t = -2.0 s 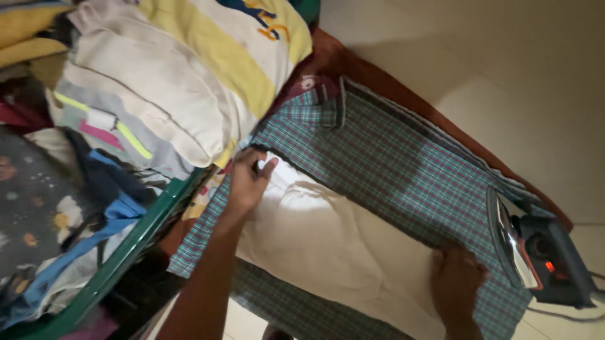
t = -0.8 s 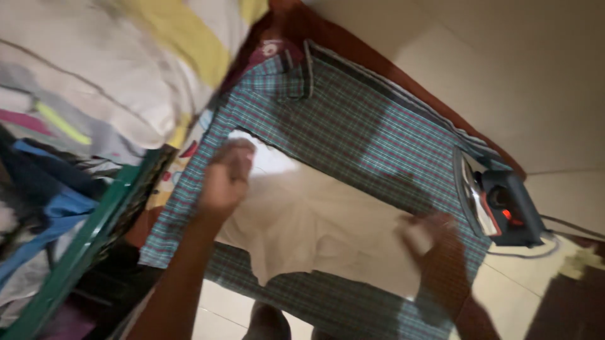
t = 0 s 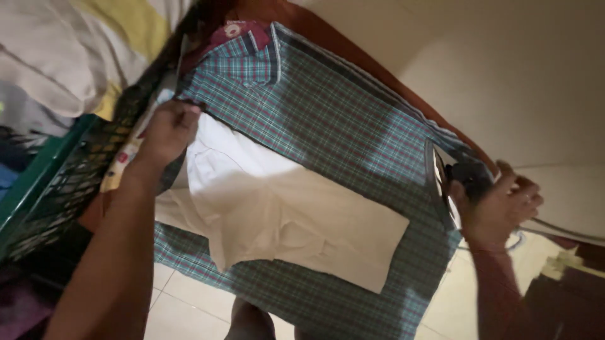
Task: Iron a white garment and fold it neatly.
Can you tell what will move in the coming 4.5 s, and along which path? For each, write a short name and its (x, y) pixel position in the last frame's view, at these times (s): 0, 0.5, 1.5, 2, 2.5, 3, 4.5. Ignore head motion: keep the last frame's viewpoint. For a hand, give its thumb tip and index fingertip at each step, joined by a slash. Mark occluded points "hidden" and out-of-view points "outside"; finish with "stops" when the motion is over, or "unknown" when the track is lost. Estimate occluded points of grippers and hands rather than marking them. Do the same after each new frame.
white garment: (282, 208) (280, 217) (259, 221) (243, 222) (252, 220) (264, 219) (279, 207)
dark electric iron: (461, 187) (403, 213) (242, 160) (231, 153) (229, 153) (299, 202) (391, 210)
left hand: (200, 111)/(197, 124) (215, 119)/(207, 123) (212, 112)/(203, 117) (187, 197)/(169, 193) (189, 197)/(177, 189) (199, 200)/(186, 198) (200, 198)/(192, 200)
right hand: (461, 182)/(506, 169) (391, 196)/(409, 206) (237, 157)/(262, 150) (229, 145)/(263, 147) (223, 145)/(258, 143) (290, 200)/(316, 186) (382, 198)/(406, 203)

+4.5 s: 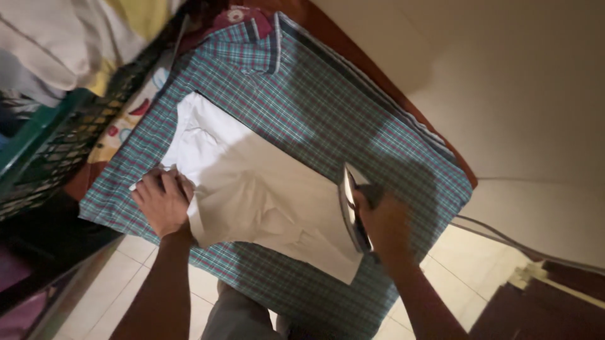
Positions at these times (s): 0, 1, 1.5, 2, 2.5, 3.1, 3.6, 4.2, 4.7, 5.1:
white garment: (257, 194) (262, 198) (252, 173) (254, 186) (250, 183) (253, 188) (253, 188) (255, 190) (253, 190) (256, 195)
dark electric iron: (361, 208) (395, 180) (395, 180) (395, 180) (395, 180) (395, 180) (382, 173) (381, 179) (388, 182) (386, 184)
left hand: (179, 175)/(171, 176) (160, 188)/(153, 181) (193, 130)/(199, 129) (213, 123)/(210, 125) (225, 128)/(224, 117) (243, 173)/(247, 133) (239, 221)/(223, 190) (237, 209)/(204, 190) stops
right hand: (354, 196)/(376, 203) (164, 256)/(200, 229) (223, 224)/(245, 210) (311, 183)/(314, 193) (298, 181)/(314, 178) (276, 198)/(304, 178) (378, 179)/(402, 184) (380, 178)/(402, 157) (377, 193)/(413, 160) (377, 187)/(417, 161)

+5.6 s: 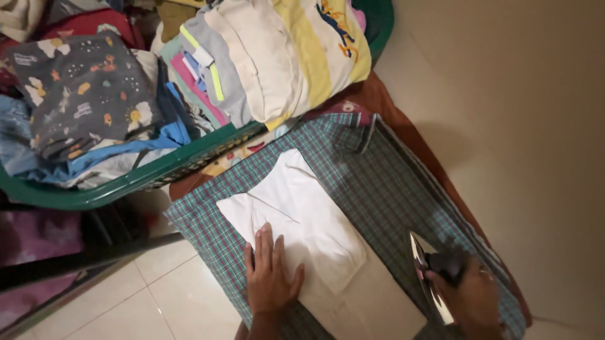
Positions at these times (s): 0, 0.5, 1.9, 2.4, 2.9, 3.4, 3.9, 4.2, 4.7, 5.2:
white garment: (321, 247) (311, 252) (298, 245) (311, 250) (318, 261) (314, 258) (317, 256) (326, 273) (320, 261) (316, 249)
dark electric iron: (442, 276) (375, 254) (324, 207) (337, 211) (328, 238) (329, 216) (388, 263) (439, 276) (441, 261) (441, 261)
left hand: (301, 264)/(277, 235) (267, 195)/(276, 171) (279, 161)/(282, 146) (327, 305)/(329, 281) (334, 302)/(325, 286) (335, 299)/(330, 283) (332, 296)/(325, 279) (330, 307)/(321, 288) (308, 199)/(312, 179) (278, 175)/(276, 169)
right hand: (433, 275)/(461, 258) (365, 236)/(387, 242) (313, 186)/(333, 191) (321, 196)/(347, 194) (315, 234)/(326, 218) (316, 216)/(331, 205) (377, 254)/(402, 254) (426, 267)/(460, 248) unknown

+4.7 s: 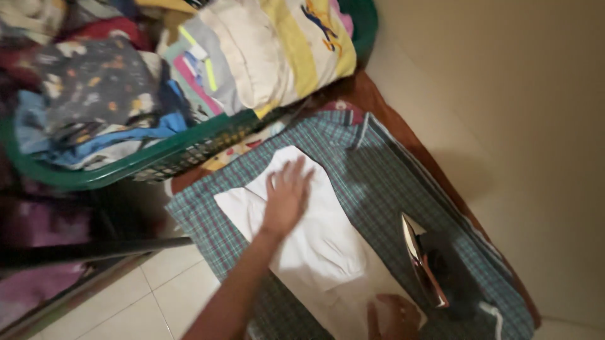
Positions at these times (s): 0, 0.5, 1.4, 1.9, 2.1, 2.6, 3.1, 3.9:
white garment: (320, 247) (316, 237) (291, 206) (294, 214) (297, 211) (297, 213) (303, 212) (317, 232)
left hand: (307, 188)/(311, 168) (278, 166)/(277, 161) (273, 140)/(278, 128) (226, 204)/(221, 204) (232, 197)/(227, 197) (227, 193)/(225, 186) (223, 193)/(228, 190) (223, 205)/(225, 200)

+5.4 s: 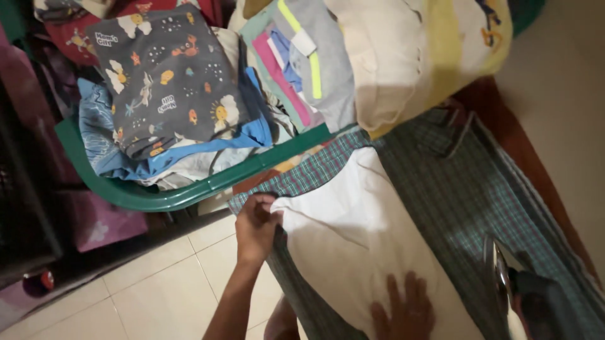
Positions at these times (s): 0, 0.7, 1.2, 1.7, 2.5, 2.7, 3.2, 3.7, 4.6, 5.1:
white garment: (373, 257) (361, 247) (357, 248) (365, 249) (371, 264) (374, 266) (376, 268) (376, 268) (389, 276) (392, 259)
left hand: (282, 213)/(273, 201) (281, 209)/(277, 200) (286, 208)/(268, 196) (289, 227)/(271, 212) (338, 279)/(312, 261) (318, 274)/(287, 267) (321, 262)/(315, 264) (329, 233)/(326, 233) (334, 221)/(318, 209) (367, 239)/(356, 203)
right hand: (376, 303)/(391, 280) (371, 185)/(384, 177) (361, 172)/(370, 170) (416, 205)/(423, 205) (421, 278)/(434, 275) (389, 305)/(406, 292) (426, 289)/(439, 273) (433, 289)/(445, 276) outside/(401, 328) unknown

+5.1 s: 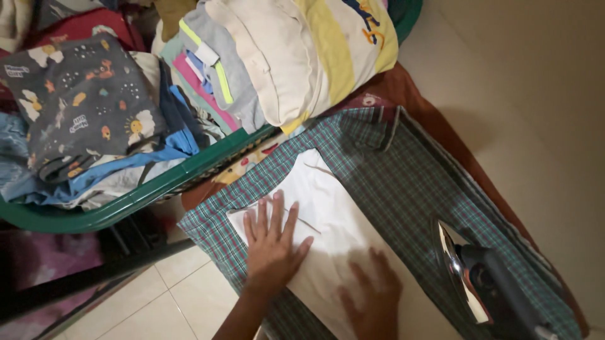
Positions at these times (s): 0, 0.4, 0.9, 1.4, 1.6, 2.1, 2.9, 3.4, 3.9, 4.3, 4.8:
white garment: (338, 255) (339, 266) (331, 278) (322, 279) (327, 274) (309, 278) stops
dark electric iron: (482, 281) (482, 281) (468, 284) (471, 263) (475, 261) (396, 250) (287, 250) (293, 249) (295, 252) (294, 253) (290, 258)
left hand: (312, 239)/(295, 205) (331, 215)/(331, 186) (261, 242)/(249, 221) (259, 217)/(246, 229) (253, 222)/(245, 224) (219, 238)/(208, 232) (192, 252)/(192, 247) (223, 294)/(211, 280) stops

